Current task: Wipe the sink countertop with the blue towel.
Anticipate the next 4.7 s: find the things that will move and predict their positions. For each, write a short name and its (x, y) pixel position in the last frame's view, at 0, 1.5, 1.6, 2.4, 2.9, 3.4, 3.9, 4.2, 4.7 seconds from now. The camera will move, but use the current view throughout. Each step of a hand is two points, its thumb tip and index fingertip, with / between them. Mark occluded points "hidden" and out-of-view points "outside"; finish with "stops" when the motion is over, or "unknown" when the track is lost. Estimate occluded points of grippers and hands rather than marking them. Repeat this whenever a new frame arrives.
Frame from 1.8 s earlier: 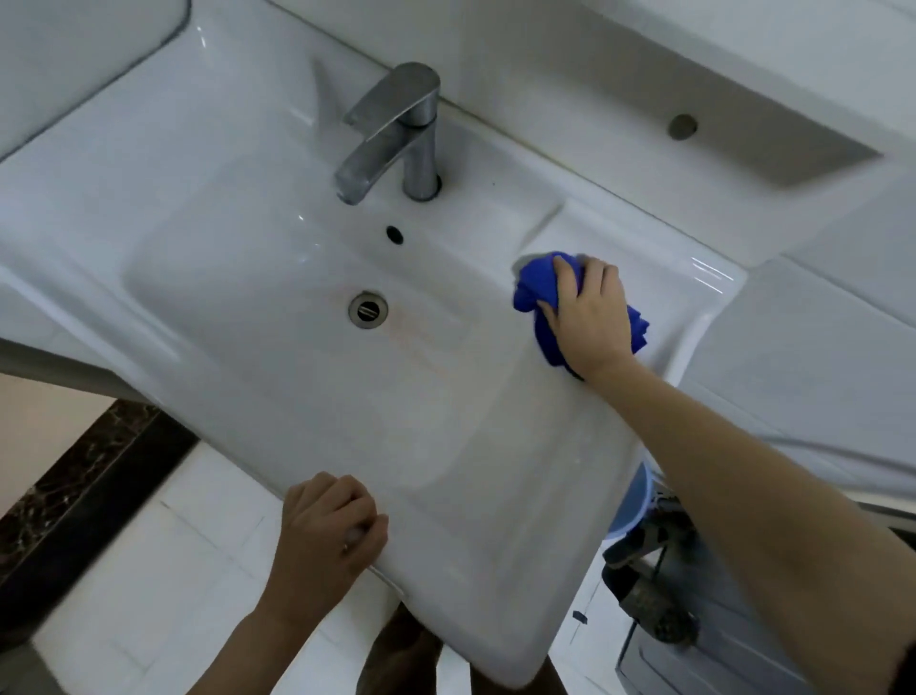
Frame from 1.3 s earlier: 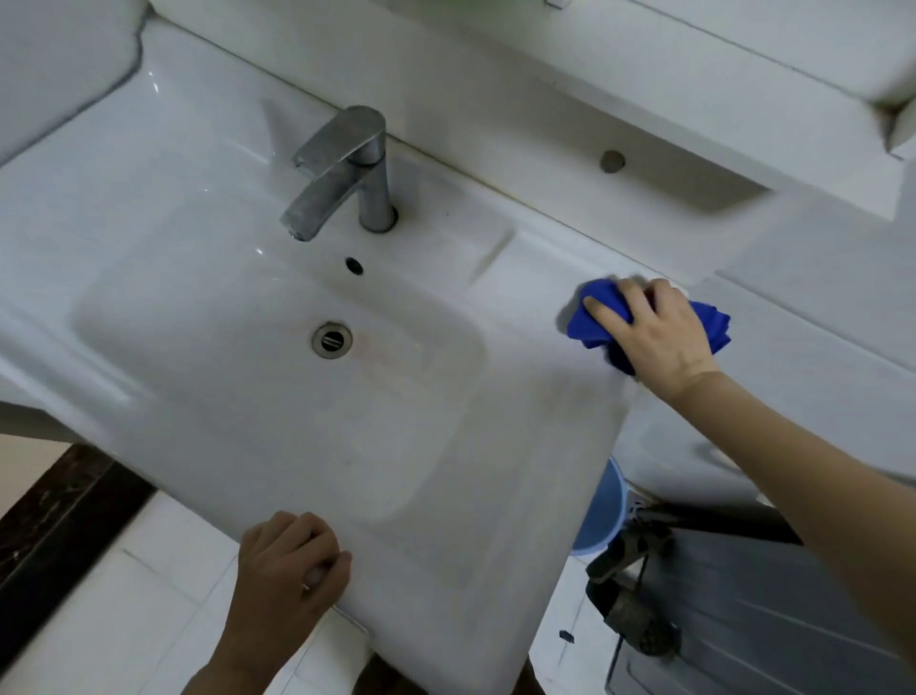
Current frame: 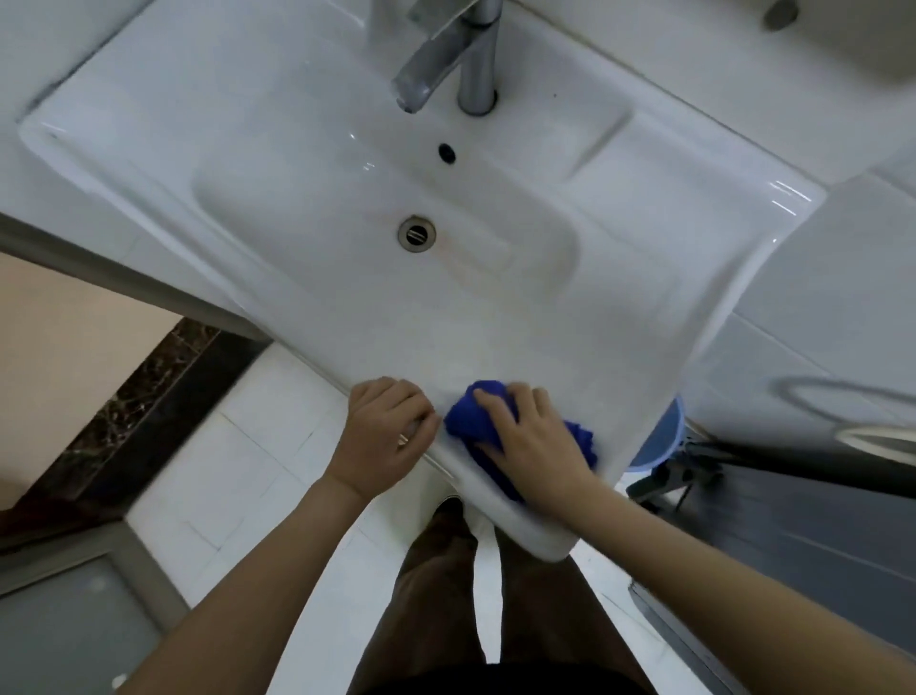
blue towel: (508, 434) (523, 407) (545, 370) (619, 283) (515, 440) (527, 363) (523, 216) (549, 145) (547, 150)
left hand: (433, 411)/(427, 418) (418, 434)/(419, 409) (419, 432)/(421, 408) (416, 431)/(416, 410) (418, 425)/(416, 413) (331, 309)/(335, 306) (299, 302)/(303, 307) (298, 299)/(309, 307) (299, 298)/(310, 304)
right hand: (480, 437)/(486, 388) (495, 404)/(496, 362) (518, 359)/(519, 321) (597, 270)/(605, 235) (490, 409)/(487, 391) (532, 300)/(527, 314) (518, 184)/(540, 162) (521, 134)/(539, 124) (525, 128)/(543, 115)

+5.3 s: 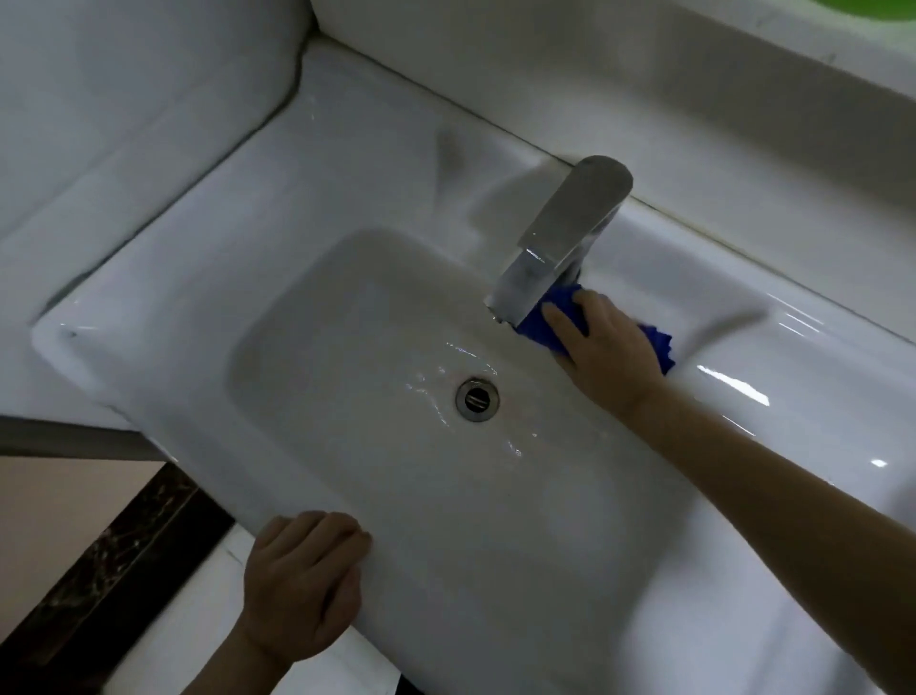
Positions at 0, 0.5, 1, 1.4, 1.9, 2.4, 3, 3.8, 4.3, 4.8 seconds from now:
blue towel: (587, 327) (644, 336) (734, 496) outside (476, 688) outside (321, 562) (441, 694) outside (399, 663)
left hand: (358, 555)/(365, 541) (357, 552)/(362, 544) (358, 551)/(362, 542) (355, 551)/(360, 544) (334, 556)/(334, 536) (331, 558)/(325, 555) (220, 488)/(236, 479) (218, 494)/(237, 485) (224, 508)/(239, 478) (217, 509)/(233, 487)
right hand: (564, 350)/(564, 312) (610, 312)/(622, 288) (711, 479)/(721, 440) outside/(553, 656) (440, 666)/(437, 598) (458, 680)/(451, 624) (295, 549)/(313, 497) (391, 644)/(446, 619) outside (413, 679)/outside

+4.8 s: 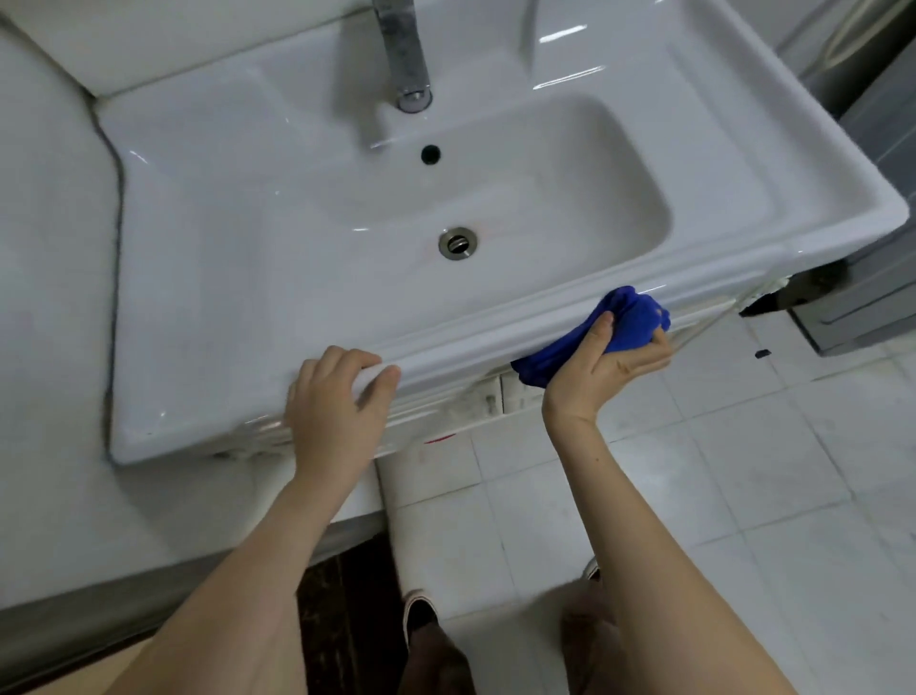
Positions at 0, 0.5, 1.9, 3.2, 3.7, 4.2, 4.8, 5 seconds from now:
blue towel: (590, 337) (414, 392) (495, 366) (323, 417) (352, 465) (626, 598) (618, 331) (547, 234)
left hand: (391, 367)/(383, 372) (285, 407)/(296, 387) (259, 410)/(270, 399) (253, 397)/(270, 398) (247, 410)/(266, 396) (324, 675)/(347, 588) (322, 432)/(341, 421) (342, 295)/(363, 313)
right hand: (604, 317)/(631, 317) (410, 379)/(447, 375) (503, 345)/(539, 341) (306, 397)/(357, 396) (348, 417)/(371, 383) (602, 540)/(608, 447) (598, 288)/(614, 213) (536, 198)/(549, 135)

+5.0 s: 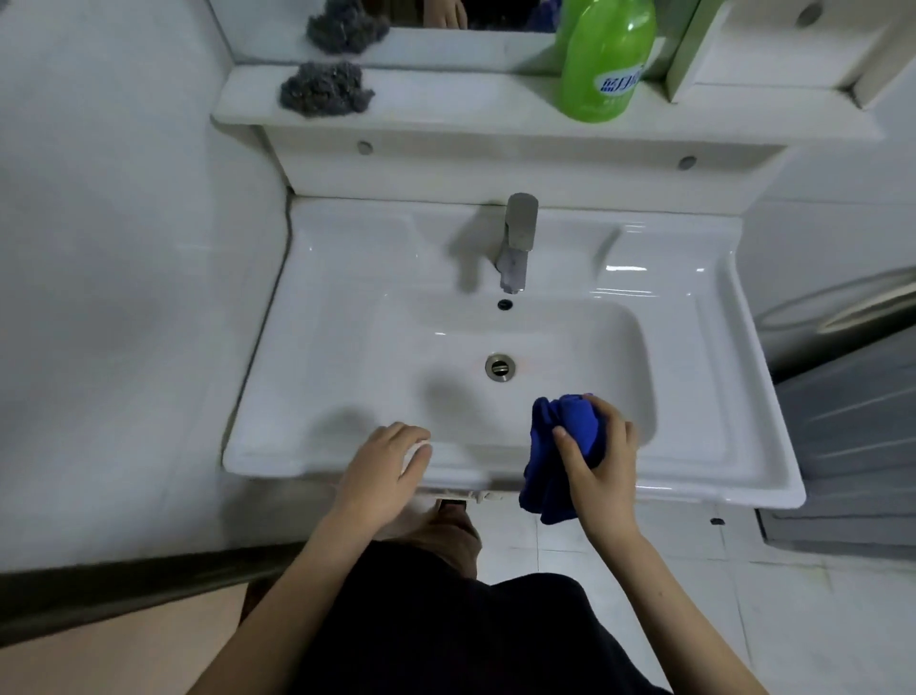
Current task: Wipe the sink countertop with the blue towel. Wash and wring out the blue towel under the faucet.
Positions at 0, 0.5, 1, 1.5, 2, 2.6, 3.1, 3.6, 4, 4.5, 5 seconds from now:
blue towel: (560, 456) (556, 337) (549, 330) (526, 339) (489, 355) (485, 350) (494, 357) (485, 354) (500, 375) (490, 363) (490, 364)
left hand: (427, 444)/(428, 441) (491, 281)/(491, 276) (521, 229)/(527, 239) (470, 284)/(475, 292) (491, 326)/(492, 327) (443, 319)/(464, 329) (476, 324)/(486, 343) (493, 330)/(501, 346) (496, 330)/(506, 348) (483, 329)/(491, 345) (480, 342)/(490, 344)
right hand: (560, 432)/(580, 398) (564, 314)/(582, 295) (553, 305)/(566, 289) (535, 309)/(540, 300) (507, 326)/(495, 327) (513, 317)/(500, 324) (518, 318)/(505, 326) (480, 320)/(489, 343) (504, 332)/(508, 343) (491, 330)/(497, 348) (481, 323)/(491, 350)

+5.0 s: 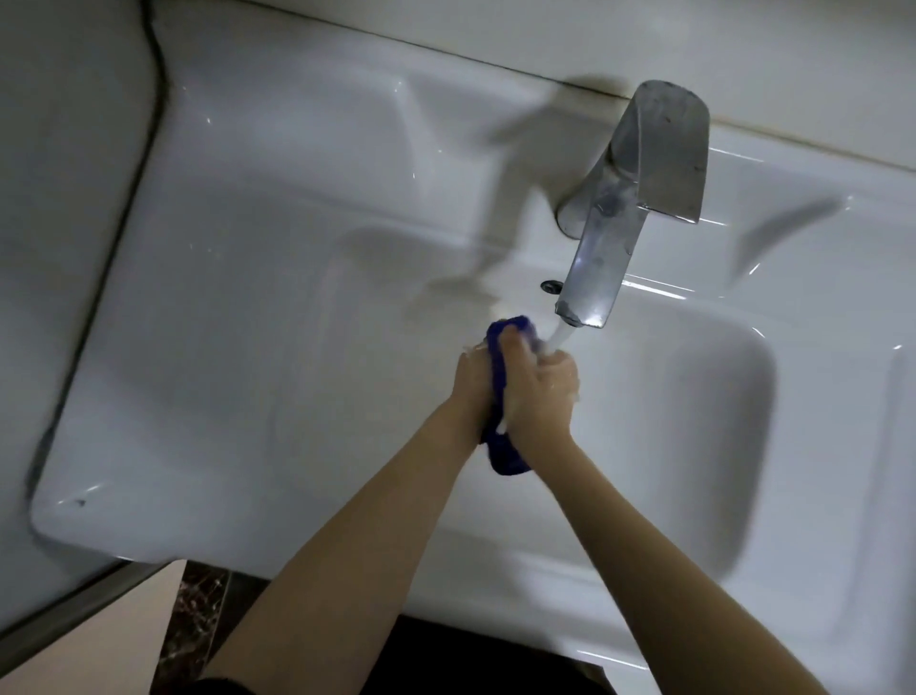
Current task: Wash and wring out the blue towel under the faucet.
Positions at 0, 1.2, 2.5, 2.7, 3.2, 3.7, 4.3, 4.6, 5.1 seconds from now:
blue towel: (504, 397) (506, 407) (501, 378) (532, 391) (522, 372) (541, 393) (516, 353) (533, 369) (518, 356)
left hand: (499, 341)/(514, 359) (504, 349)/(527, 375) (496, 353)/(480, 319) (546, 386)/(540, 346) (508, 306)/(527, 312) (554, 334)/(547, 322) (519, 323)/(513, 323) (528, 332)/(520, 337) (549, 332)/(550, 343)
right hand: (506, 330)/(512, 378) (521, 335)/(510, 380) (549, 349)/(524, 357) (539, 349)/(493, 363) (507, 372)/(475, 372) (512, 388)/(503, 386) (517, 382)/(524, 379) (515, 383)/(529, 370) (536, 373)/(536, 368)

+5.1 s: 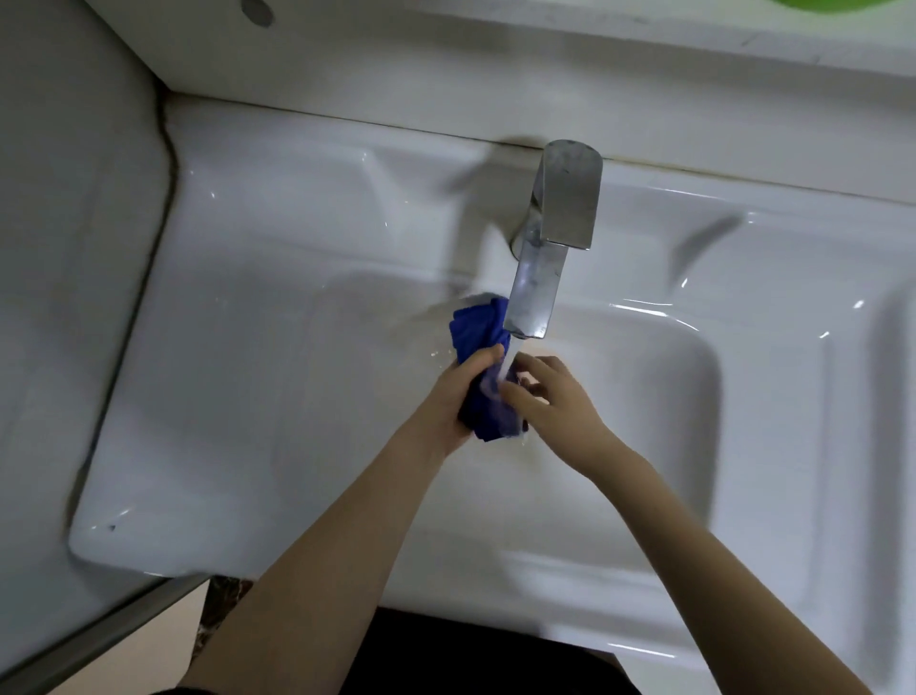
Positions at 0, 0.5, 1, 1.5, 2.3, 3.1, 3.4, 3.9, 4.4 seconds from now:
blue towel: (485, 370) (483, 406) (467, 426) (472, 470) (527, 467) (528, 452) (513, 452) (524, 446) (526, 479)
chrome faucet lever: (570, 193) (569, 190) (563, 212) stops
left hand: (509, 347)/(517, 357) (510, 389)/(509, 382) (500, 442)/(503, 410) (502, 508)/(504, 487) (462, 434)/(496, 411) (497, 371)/(504, 382) (491, 396)/(499, 394) (492, 421)/(488, 409) (476, 438)/(487, 425)
right hand: (500, 383)/(499, 379) (570, 263)/(564, 186) (521, 414)/(500, 340) (533, 415)/(509, 409) (499, 499)/(516, 495) unknown

